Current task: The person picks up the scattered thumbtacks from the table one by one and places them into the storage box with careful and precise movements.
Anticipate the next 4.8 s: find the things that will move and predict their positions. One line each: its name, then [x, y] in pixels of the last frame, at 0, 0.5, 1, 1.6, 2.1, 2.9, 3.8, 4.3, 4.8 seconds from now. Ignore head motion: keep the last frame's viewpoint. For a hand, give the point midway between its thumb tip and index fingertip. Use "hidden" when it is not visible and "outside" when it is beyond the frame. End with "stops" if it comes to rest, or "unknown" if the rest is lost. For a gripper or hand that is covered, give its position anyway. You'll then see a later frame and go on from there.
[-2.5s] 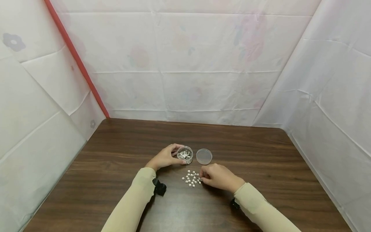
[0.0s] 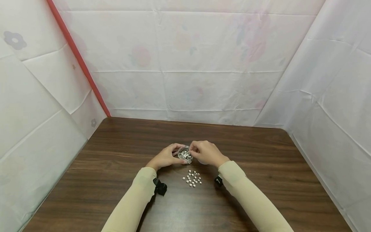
silver thumbtack: [198, 174] [198, 174] [198, 174] [198, 174] [198, 174] [199, 174] [199, 173] [199, 164] hidden
right hand: [185, 153] [184, 151] [187, 153] [189, 160] [192, 170] [194, 175] [194, 175] [195, 166] unknown

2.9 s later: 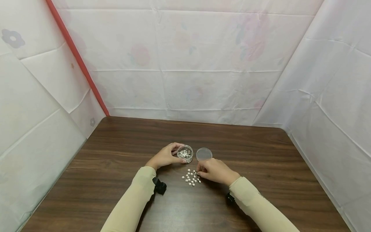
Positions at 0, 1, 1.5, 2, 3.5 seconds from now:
silver thumbtack: [198, 173] [198, 172] [198, 163] hidden hidden
right hand: [193, 174] [193, 174] [194, 165] unknown

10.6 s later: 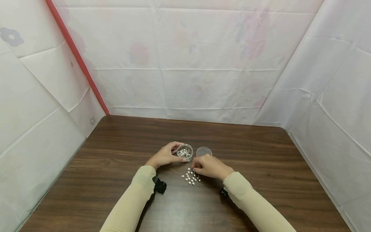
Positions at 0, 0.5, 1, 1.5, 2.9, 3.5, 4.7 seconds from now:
silver thumbtack: [193, 169] [193, 169] [193, 169] [193, 162] [188, 149] hidden hidden
right hand: [189, 171] [188, 171] [188, 170] [189, 163] [184, 150] [186, 151] [193, 169]

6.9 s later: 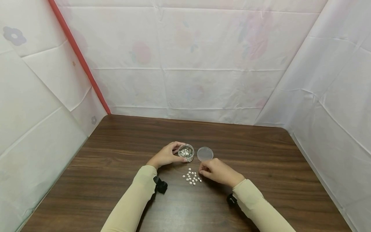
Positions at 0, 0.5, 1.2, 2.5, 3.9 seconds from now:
silver thumbtack: [199, 172] [198, 161] [192, 151] hidden hidden
right hand: [195, 174] [195, 162] [187, 152] [183, 152] [191, 170]

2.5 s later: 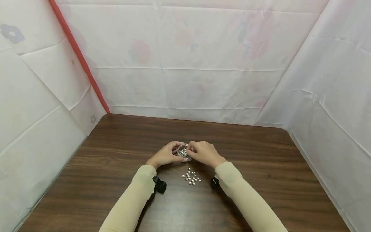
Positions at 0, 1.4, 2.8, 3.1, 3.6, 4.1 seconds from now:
silver thumbtack: [194, 173] [194, 173] [194, 172] [195, 171] [196, 166] [194, 157]
right hand: [182, 152] [190, 170] [190, 174] [191, 173] [191, 167] [189, 157]

